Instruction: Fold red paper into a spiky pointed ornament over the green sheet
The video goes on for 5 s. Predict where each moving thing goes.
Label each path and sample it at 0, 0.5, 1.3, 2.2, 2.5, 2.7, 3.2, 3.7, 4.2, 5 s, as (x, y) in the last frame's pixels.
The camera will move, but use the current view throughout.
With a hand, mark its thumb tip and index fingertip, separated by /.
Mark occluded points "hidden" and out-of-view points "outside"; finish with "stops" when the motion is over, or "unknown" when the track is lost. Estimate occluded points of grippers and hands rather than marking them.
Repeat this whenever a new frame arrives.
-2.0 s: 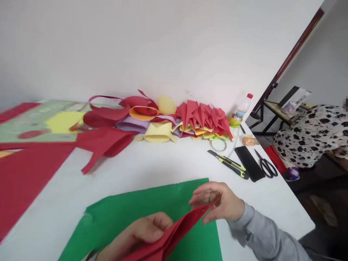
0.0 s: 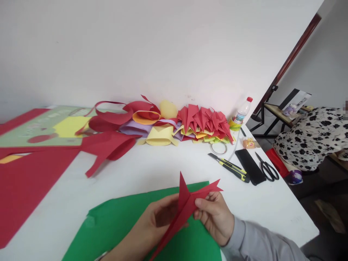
red folded paper ornament: (185, 208) (180, 207) (185, 208) (184, 213) (178, 219) (178, 217) (181, 210) (181, 207) (178, 206) (181, 213)
left hand: (187, 227)/(191, 200) (183, 212)/(192, 203) (177, 219)/(192, 204) (177, 220)/(192, 206) (181, 222)/(192, 210) (180, 220)/(190, 214) (184, 214)/(189, 217) (189, 212)/(190, 223) (187, 209)/(187, 221) (188, 206)/(184, 218)
right hand: (193, 200)/(192, 201) (198, 211)/(212, 178) (202, 201)/(198, 206) (210, 201)/(201, 200) (210, 197)/(207, 199) (207, 202)/(208, 201) (204, 203)/(205, 199) (200, 201)/(205, 190) (210, 192)/(208, 191) (204, 195)/(202, 184)

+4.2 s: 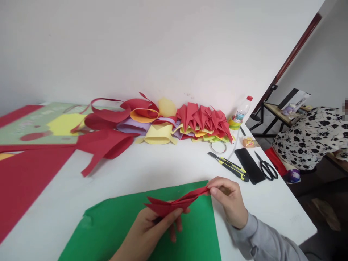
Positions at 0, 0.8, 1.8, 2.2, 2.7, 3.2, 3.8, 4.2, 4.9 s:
red folded paper ornament: (177, 205) (180, 212) (182, 215) (183, 214) (182, 210) (181, 211) (181, 210) (181, 211) (181, 215)
left hand: (186, 208)/(186, 220) (187, 205)/(184, 217) (187, 206)/(184, 226) (187, 207)/(185, 226) (187, 210)/(187, 227) (188, 213)/(186, 227) (188, 212)/(185, 226) (189, 214)/(182, 224) (183, 222)/(190, 216)
right hand: (210, 191)/(208, 191) (204, 195)/(201, 183) (201, 204)/(198, 194) (200, 207)/(197, 198) (202, 205)/(199, 197) (202, 203)/(199, 197) (201, 204)/(199, 197) (203, 205)/(199, 199) (199, 213)/(200, 193)

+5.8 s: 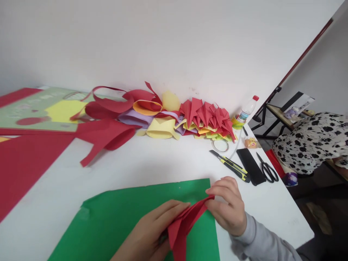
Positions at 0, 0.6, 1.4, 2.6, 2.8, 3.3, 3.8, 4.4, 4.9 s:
red folded paper ornament: (185, 221) (181, 216) (182, 223) (189, 213) (195, 194) (183, 202) (189, 205) (191, 201) (194, 194)
left hand: (176, 225)/(195, 211) (175, 219)/(194, 209) (189, 219)/(194, 229) (187, 203)/(183, 225) (175, 186)/(181, 208) (196, 202)/(188, 229) (175, 188)/(163, 218) (170, 186)/(157, 213) (161, 183)/(154, 201)
right hand: (211, 199)/(206, 205) (199, 208)/(202, 203) (193, 220)/(190, 221) (194, 222)/(198, 219) (198, 202)/(199, 205) (184, 213)/(188, 221) (190, 217)/(195, 217) (193, 209)/(196, 211) (199, 202)/(197, 207)

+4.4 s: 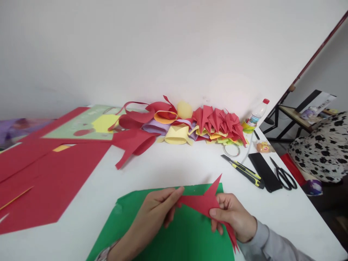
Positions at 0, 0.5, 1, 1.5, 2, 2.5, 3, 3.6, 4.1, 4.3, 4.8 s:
red folded paper ornament: (207, 203) (209, 197) (189, 192) (186, 190) (187, 198) (188, 199) (187, 199) (185, 193) (188, 190) (189, 193) (187, 194)
left hand: (187, 188)/(177, 212) (180, 185)/(174, 201) (199, 194)/(196, 195) (197, 193)/(195, 193) (200, 206)/(194, 199) (201, 206)/(195, 200) (201, 206)/(196, 201) (198, 202)/(193, 195) (198, 198)/(193, 198) (199, 201)/(195, 203) (196, 200)/(190, 211)
right hand: (209, 211)/(211, 214) (214, 205)/(212, 210) (214, 205)/(207, 201) (220, 221)/(208, 201) (215, 216)/(211, 200) (214, 216)/(210, 205) (214, 209)/(213, 203) (218, 197)/(216, 191) (218, 208)/(209, 205) (216, 210)/(208, 205) (213, 217)/(207, 213)

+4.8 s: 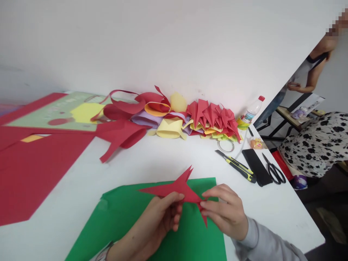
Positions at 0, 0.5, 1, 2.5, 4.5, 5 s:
red folded paper ornament: (178, 189) (178, 190) (178, 191) (184, 195) (194, 195) (196, 195)
left hand: (188, 195)/(182, 205) (188, 194)/(181, 206) (191, 194)/(183, 208) (197, 196)/(193, 206) unknown
right hand: (205, 211)/(199, 208) (202, 208)/(198, 197) (203, 202)/(200, 198) (199, 208)/(200, 195) (211, 200)/(208, 193) (212, 192)/(209, 187)

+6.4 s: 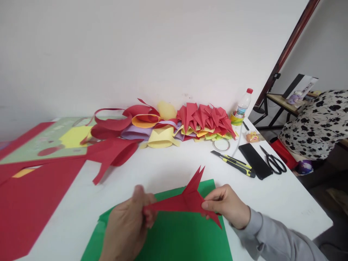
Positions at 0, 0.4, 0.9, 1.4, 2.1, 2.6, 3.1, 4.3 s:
red folded paper ornament: (188, 201) (179, 204) (170, 201) (170, 200) (175, 199) (173, 200) (172, 202) (171, 218)
left hand: (151, 183)/(152, 213) (194, 210)/(192, 210) (185, 207)/(182, 203) (187, 207)/(179, 203) (190, 207)/(184, 205) (192, 208)/(183, 205) (193, 208)/(186, 204) (187, 212)/(188, 208)
right hand: (199, 208)/(200, 210) (202, 203)/(198, 208) (205, 213)/(202, 202) (206, 210)/(201, 207) (204, 213)/(201, 210) (202, 211)/(200, 209) (209, 198)/(209, 193) (208, 205)/(204, 199)

